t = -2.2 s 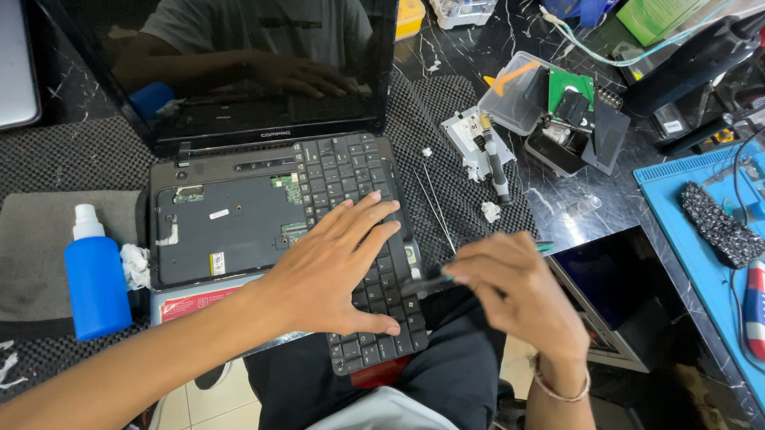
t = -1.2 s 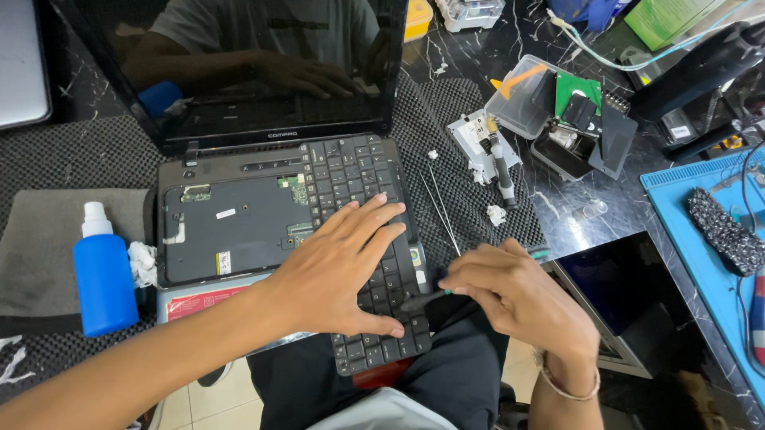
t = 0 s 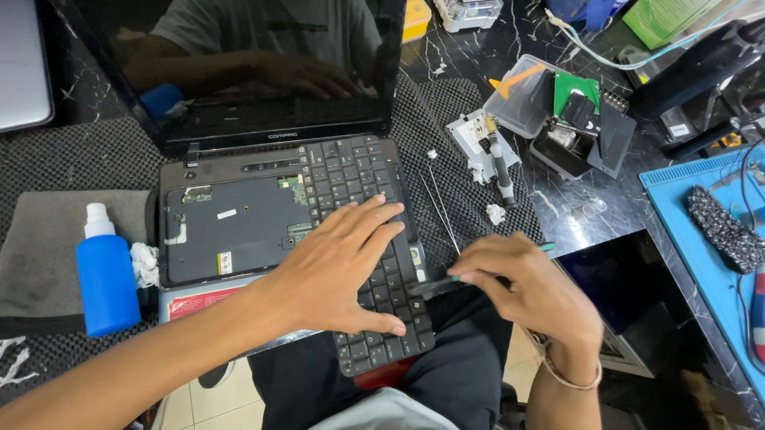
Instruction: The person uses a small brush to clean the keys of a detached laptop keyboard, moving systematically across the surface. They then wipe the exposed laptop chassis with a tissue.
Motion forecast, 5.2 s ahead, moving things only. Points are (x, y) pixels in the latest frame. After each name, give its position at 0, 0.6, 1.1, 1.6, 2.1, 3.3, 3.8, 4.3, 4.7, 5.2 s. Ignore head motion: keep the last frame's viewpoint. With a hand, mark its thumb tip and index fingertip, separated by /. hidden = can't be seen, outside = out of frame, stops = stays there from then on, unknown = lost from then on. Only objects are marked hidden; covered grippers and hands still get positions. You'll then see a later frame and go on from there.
black laptop keyboard: (368, 253) (369, 253) (368, 254) (370, 252) (376, 283) (383, 293) (389, 296) (382, 297) (388, 296) (383, 293)
green and black toothbrush: (480, 270) (457, 229) (469, 248) (470, 246) (472, 247) (454, 281) (438, 280) (436, 288) (448, 281) (462, 264)
left hand: (405, 333)/(400, 225) (404, 309)/(383, 184) (387, 286)/(362, 156) (390, 274)/(366, 142) (402, 310)/(389, 174) (397, 308)/(396, 213) (401, 303)/(401, 195) (400, 312)/(408, 221) (403, 320)/(416, 246) (406, 321)/(399, 243)
right hand: (459, 275)/(452, 281) (441, 236)/(427, 232) (450, 252)/(437, 250) (452, 251)/(440, 246) (458, 249)/(443, 241) (410, 309)/(426, 288) (406, 286)/(418, 277) (405, 292)/(383, 261) (413, 301)/(471, 311) (414, 291)/(449, 284)

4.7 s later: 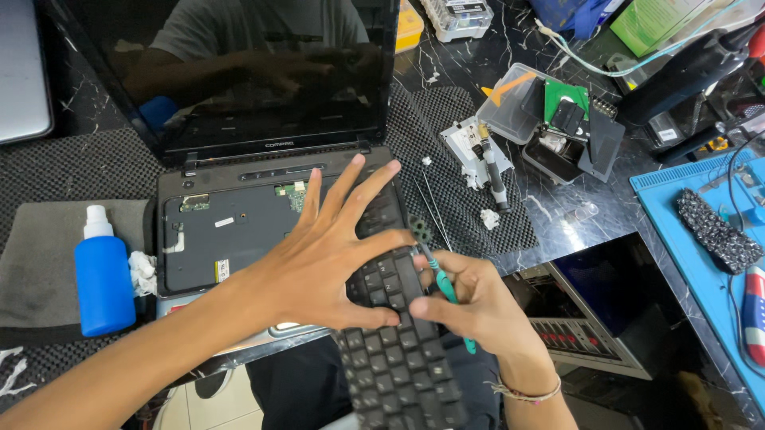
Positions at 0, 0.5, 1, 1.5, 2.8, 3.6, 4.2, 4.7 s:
green and black toothbrush: (443, 284) (457, 268) (461, 259) (461, 263) (456, 261) (470, 251) (481, 238) (474, 237)
left hand: (400, 323)/(411, 250) (403, 324)/(395, 248) (402, 327)/(395, 250) (402, 326)/(393, 249) (384, 320)/(388, 269) (384, 320)/(379, 269) stops
right hand: (410, 305)/(466, 314) (410, 294)/(444, 288) (408, 295)/(450, 269) (407, 291)/(446, 279) (439, 262)/(429, 252) (463, 257)/(432, 250) (472, 249)/(438, 243) (467, 246)/(435, 242)

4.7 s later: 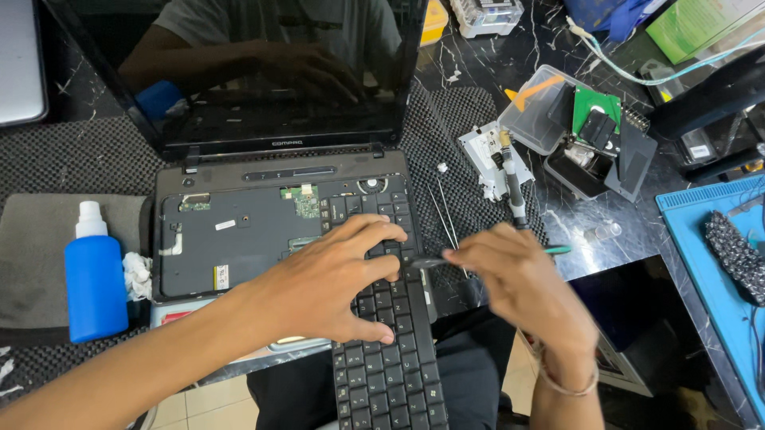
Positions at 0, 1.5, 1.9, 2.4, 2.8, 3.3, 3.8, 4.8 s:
green and black toothbrush: (489, 257) (472, 242) (490, 225) (476, 219) (485, 219) (471, 223) (502, 222) (447, 226)
right hand: (481, 265)/(446, 259) (448, 248)/(427, 244) (468, 231)/(445, 231) (458, 227)/(436, 220) (461, 228)/(438, 218) (457, 230)/(431, 222) (477, 225)/(463, 212) (411, 221)/(408, 212)

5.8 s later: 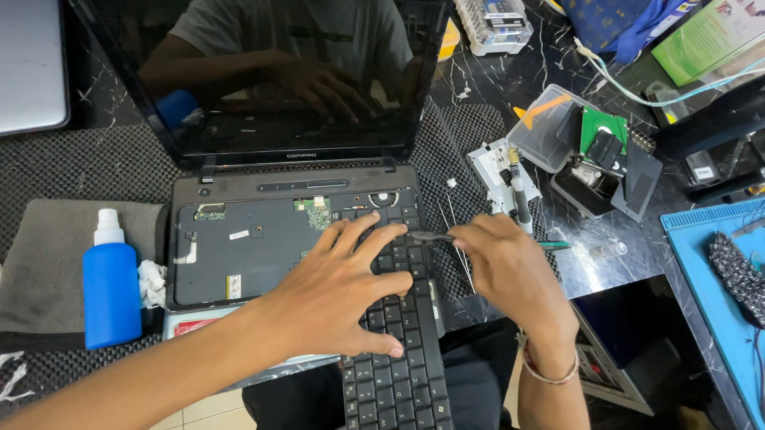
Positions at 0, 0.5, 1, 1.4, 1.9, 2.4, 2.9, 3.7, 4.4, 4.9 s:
green and black toothbrush: (489, 240) (479, 251) (486, 248) (477, 247) (460, 238) (477, 247) (489, 272) (472, 276) (495, 297) (492, 298)
left hand: (397, 357)/(394, 302) (396, 358)/(394, 300) (395, 362)/(394, 303) (395, 356)/(397, 298) (382, 358)/(401, 297) (379, 360)/(370, 254) (378, 361)/(369, 250) (379, 361)/(371, 249) (382, 361)/(398, 264) (382, 363)/(394, 273)
right hand: (459, 243)/(448, 237) (448, 252)/(437, 244) (450, 237)/(447, 246) (441, 237)/(462, 261) (430, 229)/(436, 243) (446, 237)/(455, 255) (451, 270)/(461, 294) (437, 267)/(443, 284) (458, 294)/(456, 297) (455, 288)/(443, 276)

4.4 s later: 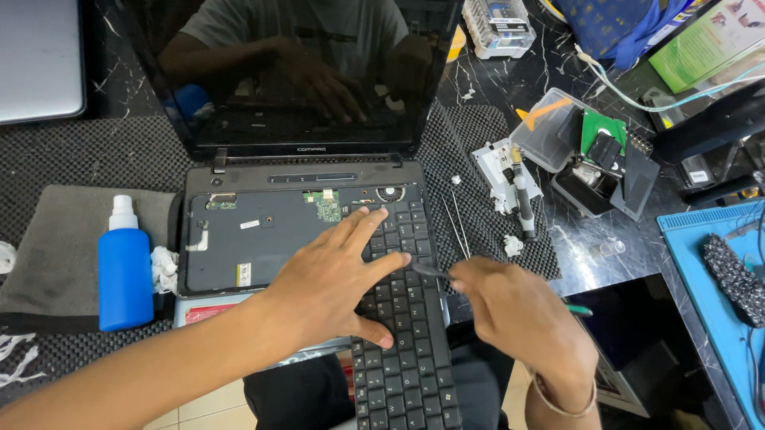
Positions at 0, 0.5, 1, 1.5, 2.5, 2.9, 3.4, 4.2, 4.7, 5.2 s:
green and black toothbrush: (500, 289) (497, 288) (495, 308) (499, 296) (490, 291) (500, 292) (490, 290) (476, 251) (455, 234) (461, 251)
left hand: (388, 350)/(405, 257) (388, 352)/(401, 265) (388, 352)/(401, 267) (387, 352)/(398, 267) (389, 352)/(400, 263) (387, 352)/(399, 264) (389, 352)/(400, 263) (390, 351)/(380, 228) stops
right hand: (463, 285)/(461, 289) (462, 278)/(450, 267) (473, 311)/(442, 273) (463, 290)/(443, 279) (464, 283)/(439, 265) (468, 285)/(447, 272) (462, 281)/(441, 267) (441, 245)/(436, 246) (424, 216)/(420, 222) (428, 233)/(422, 240)

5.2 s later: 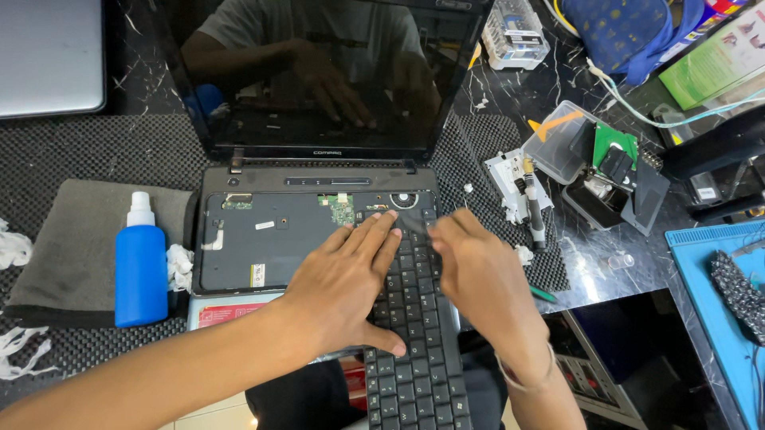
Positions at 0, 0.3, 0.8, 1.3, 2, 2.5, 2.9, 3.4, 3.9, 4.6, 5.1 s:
green and black toothbrush: (476, 259) (468, 243) (471, 242) (465, 267) (455, 262) (464, 270) (473, 281) (469, 285) (473, 275) (466, 244) (455, 239)
left hand: (403, 355)/(394, 231) (402, 355)/(396, 231) (407, 352)/(394, 229) (409, 352)/(379, 246) (411, 350)/(382, 241) (411, 351)/(382, 241) (411, 353)/(381, 244) (411, 354)/(379, 242) (410, 354)/(383, 249) (411, 351)/(391, 257) (410, 352)/(391, 260)
right hand: (443, 239)/(437, 247) (437, 223)/(430, 218) (441, 219)/(433, 216) (429, 252)/(419, 249) (420, 249)/(410, 248) (430, 256)/(421, 254) (435, 265)/(426, 263) (430, 263)/(427, 258) (437, 257)/(429, 251) (426, 246)/(435, 254) (414, 242)/(410, 246)

